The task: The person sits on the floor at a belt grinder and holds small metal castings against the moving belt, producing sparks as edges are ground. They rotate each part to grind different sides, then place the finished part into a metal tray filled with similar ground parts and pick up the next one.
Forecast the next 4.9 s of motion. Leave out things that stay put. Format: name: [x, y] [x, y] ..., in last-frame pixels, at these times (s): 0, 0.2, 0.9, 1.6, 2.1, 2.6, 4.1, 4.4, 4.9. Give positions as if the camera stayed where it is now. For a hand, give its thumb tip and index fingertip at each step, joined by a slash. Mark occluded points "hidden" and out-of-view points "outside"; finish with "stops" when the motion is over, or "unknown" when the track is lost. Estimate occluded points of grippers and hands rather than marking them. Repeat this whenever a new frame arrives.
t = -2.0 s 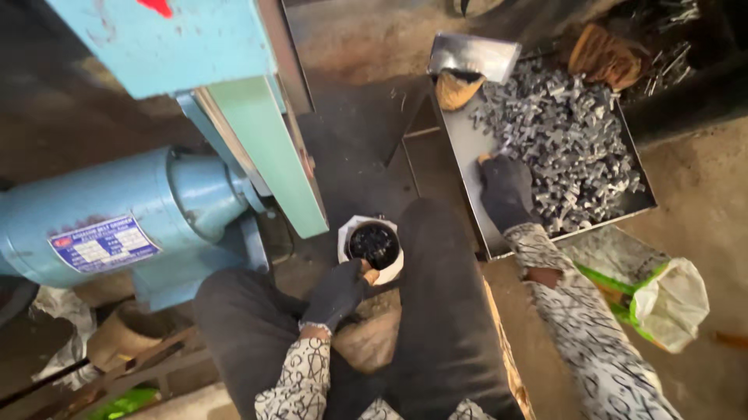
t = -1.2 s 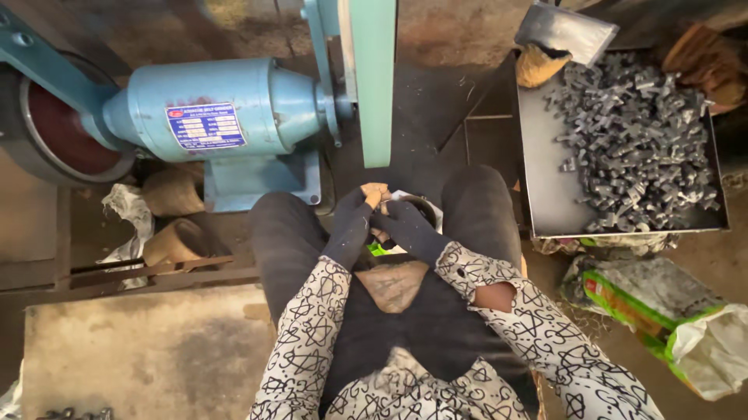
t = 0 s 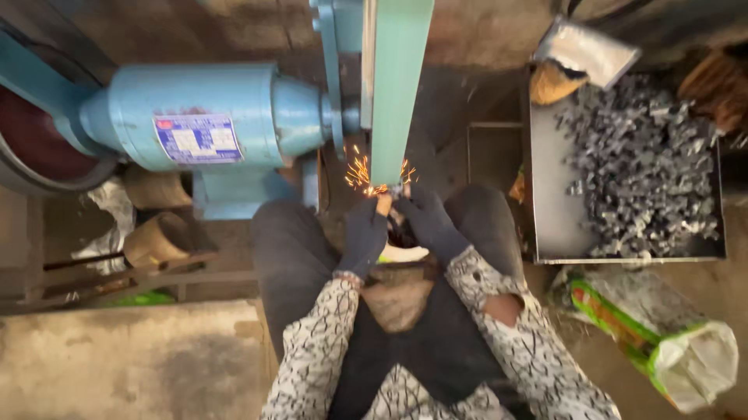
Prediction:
small metal casting: hidden hidden hidden hidden hidden hidden [444, 186] [372, 205] [386, 190]
left hand: [385, 202]/[387, 205] [387, 202]/[386, 198] [377, 193]/[382, 190] [386, 202]/[387, 196] [383, 194]/[388, 192] [390, 201]/[393, 202] [399, 197]/[413, 200] [364, 193]/[377, 185] [377, 201]/[384, 197]
right hand: [396, 199]/[393, 203] [399, 204]/[398, 200] [395, 193]/[398, 200] [409, 210]/[407, 193] [396, 189]/[404, 197] [411, 187]/[405, 187] [469, 182]/[462, 174] [386, 217]/[378, 220] [388, 205]/[385, 207]

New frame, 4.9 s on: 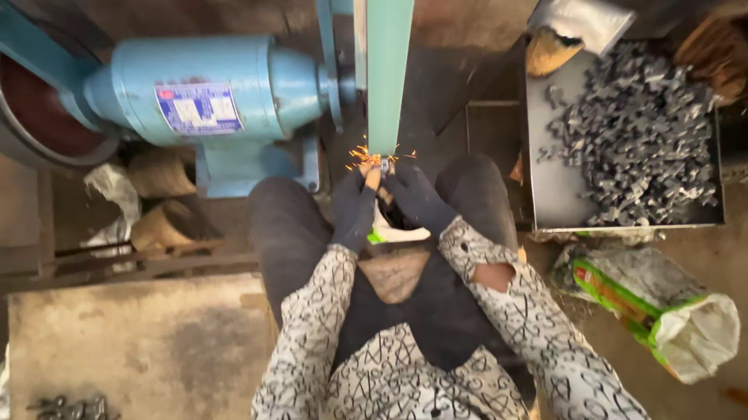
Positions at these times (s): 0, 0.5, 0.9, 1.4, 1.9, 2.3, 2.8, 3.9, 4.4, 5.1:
small metal casting: [385, 166] [390, 171] [392, 165] [390, 175] [390, 163] [402, 167] [397, 179] hidden hidden hidden
small metal casting: hidden hidden hidden hidden hidden hidden hidden hidden [418, 171] [384, 165]
left hand: [376, 176]/[383, 173] [381, 177]/[385, 173] [381, 178]/[380, 187] [381, 179]/[388, 171] [377, 168]/[378, 170] [393, 173]/[391, 168] [384, 181]/[383, 171] [419, 226]/[410, 217] [382, 177]/[410, 180] [374, 169]/[384, 168]
right hand: [387, 181]/[384, 184] [390, 189]/[390, 182] [397, 173]/[398, 174] [394, 187]/[385, 185] [394, 170]/[393, 172] [413, 176]/[408, 173] [400, 185]/[397, 180] [523, 105]/[549, 92] [437, 165]/[436, 156] [384, 179]/[380, 183]

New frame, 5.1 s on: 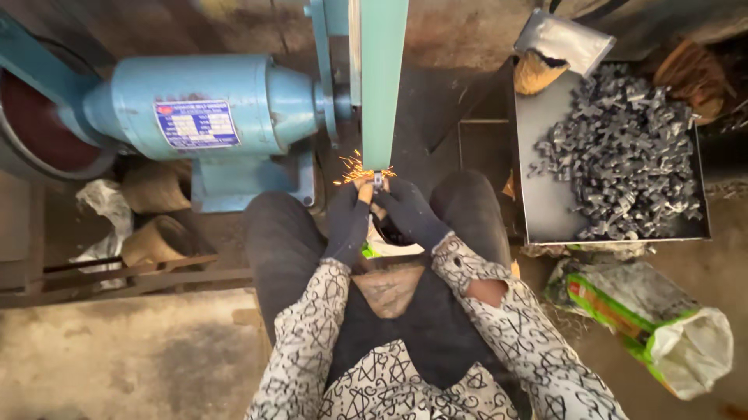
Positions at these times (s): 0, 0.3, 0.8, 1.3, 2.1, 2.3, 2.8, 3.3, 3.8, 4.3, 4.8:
small metal casting: [379, 181] [381, 185] [388, 180] [384, 189] [394, 185] [395, 184] [386, 186] [398, 173] hidden hidden hidden
left hand: [369, 184]/[378, 183] [370, 188]/[372, 191] [377, 192]/[382, 198] [381, 193]/[384, 184] [385, 189]/[384, 191] [384, 188]/[386, 187] [373, 192]/[368, 183] [381, 185]/[386, 183] [407, 244]/[398, 242] [412, 220]/[407, 211] [368, 194]/[380, 191]
right hand: [379, 194]/[374, 198] [380, 199]/[381, 208] [390, 192]/[384, 191] [393, 200]/[394, 189] [406, 192]/[402, 187] [406, 193]/[403, 183] [393, 187]/[389, 193] [404, 177]/[402, 178] [527, 155]/[543, 135] [521, 139]/[517, 132] [376, 212]/[373, 216]

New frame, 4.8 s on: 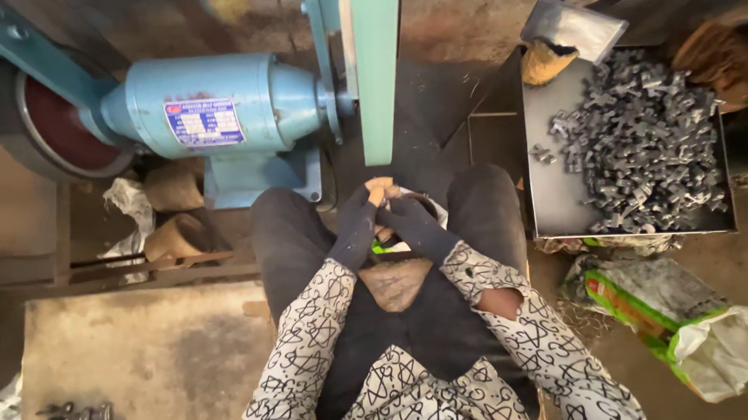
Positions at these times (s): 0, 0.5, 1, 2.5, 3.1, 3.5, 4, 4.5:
small metal casting: [385, 202] [386, 178] [390, 179] [386, 176] [403, 181] [392, 185] [398, 174] hidden
left hand: [375, 189]/[386, 187] [377, 184]/[385, 181] [379, 188]/[380, 180] [376, 181]/[382, 180] [390, 184]/[394, 183] [379, 188]/[376, 176] [385, 183]/[388, 183] [412, 215]/[407, 214]
right hand: [383, 207]/[380, 211] [384, 196]/[385, 202] [391, 194]/[388, 193] [393, 182]/[393, 181] [410, 189]/[407, 175] [395, 191]/[392, 196] [403, 176]/[401, 181] [511, 153]/[516, 146]

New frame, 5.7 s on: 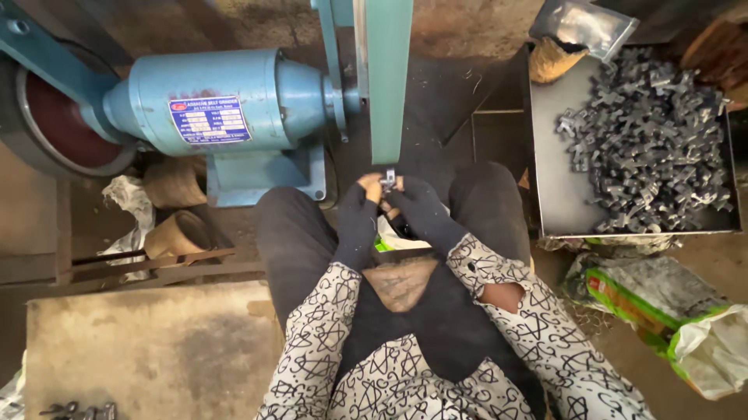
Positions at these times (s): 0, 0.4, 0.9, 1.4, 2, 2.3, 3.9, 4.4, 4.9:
small metal casting: [389, 178] [389, 176] [398, 167] [393, 181] [401, 174] [409, 172] hidden hidden hidden
small metal casting: hidden hidden hidden hidden hidden hidden hidden [443, 163] [389, 181]
left hand: [373, 184]/[377, 174] [381, 183]/[385, 183] [389, 185]/[393, 188] [390, 186]/[391, 175] [389, 180]/[389, 184] [399, 182]/[397, 181] [423, 228]/[417, 224] [402, 195]/[410, 190] [378, 187]/[382, 179]
right hand: [386, 196]/[383, 199] [387, 188]/[386, 194] [402, 186]/[398, 184] [402, 193]/[399, 181] [408, 183]/[406, 182] [416, 184]/[410, 185] [526, 132]/[544, 120] [453, 160]/[456, 156] [386, 196]/[384, 203]

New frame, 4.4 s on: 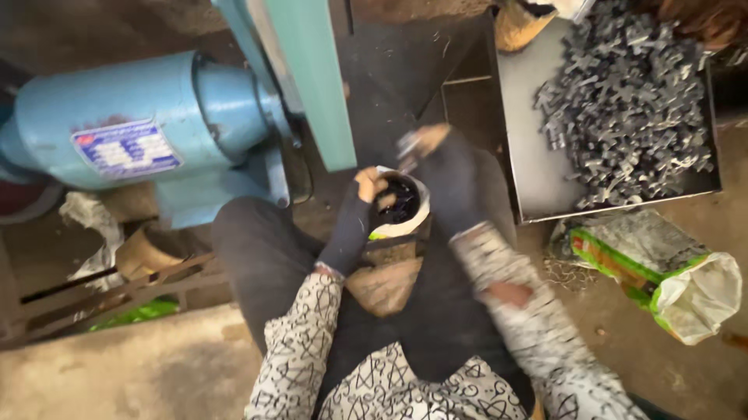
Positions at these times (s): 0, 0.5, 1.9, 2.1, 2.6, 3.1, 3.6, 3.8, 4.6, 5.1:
small metal casting: [408, 152] [352, 176] [358, 179] [357, 176] [376, 169] [367, 182] [372, 165] [369, 165] hidden hidden
small metal casting: hidden hidden hidden hidden hidden hidden hidden hidden [367, 185] [348, 188]
left hand: [369, 189]/[378, 181] [341, 184]/[345, 174] [356, 187]/[356, 173] [348, 179]/[356, 170] [362, 174]/[359, 177] [354, 185]/[350, 173] [356, 176]/[360, 174] [357, 184]/[356, 180] [349, 177]/[369, 177] [333, 183]/[347, 177]
right hand: [418, 147]/[420, 143] [351, 193]/[350, 200] [367, 191]/[363, 181] [362, 185]/[356, 187] [382, 177]/[378, 173] [370, 187]/[367, 180] [375, 163]/[370, 165] [373, 167]/[368, 163] [391, 167]/[395, 159] [354, 201]/[351, 209]

